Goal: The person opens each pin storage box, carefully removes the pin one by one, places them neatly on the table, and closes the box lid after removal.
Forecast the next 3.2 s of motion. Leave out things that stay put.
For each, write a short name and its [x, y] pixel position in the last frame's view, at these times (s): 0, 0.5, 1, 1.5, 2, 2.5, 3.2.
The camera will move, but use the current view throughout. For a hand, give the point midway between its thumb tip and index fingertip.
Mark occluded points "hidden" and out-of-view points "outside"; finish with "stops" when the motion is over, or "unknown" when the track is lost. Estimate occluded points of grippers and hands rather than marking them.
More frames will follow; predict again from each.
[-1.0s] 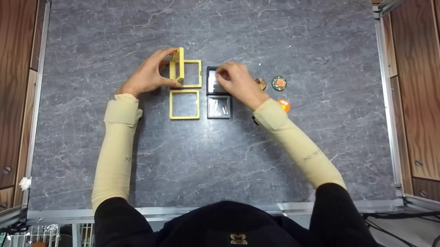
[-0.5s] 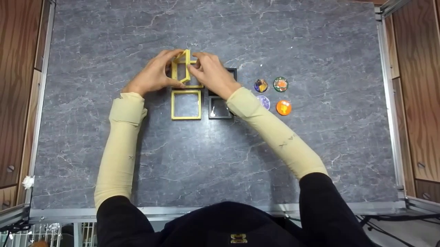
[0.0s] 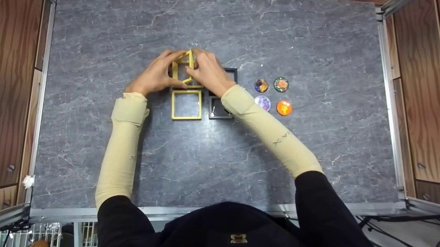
right hand: [196, 65] [202, 71] [205, 72] stops

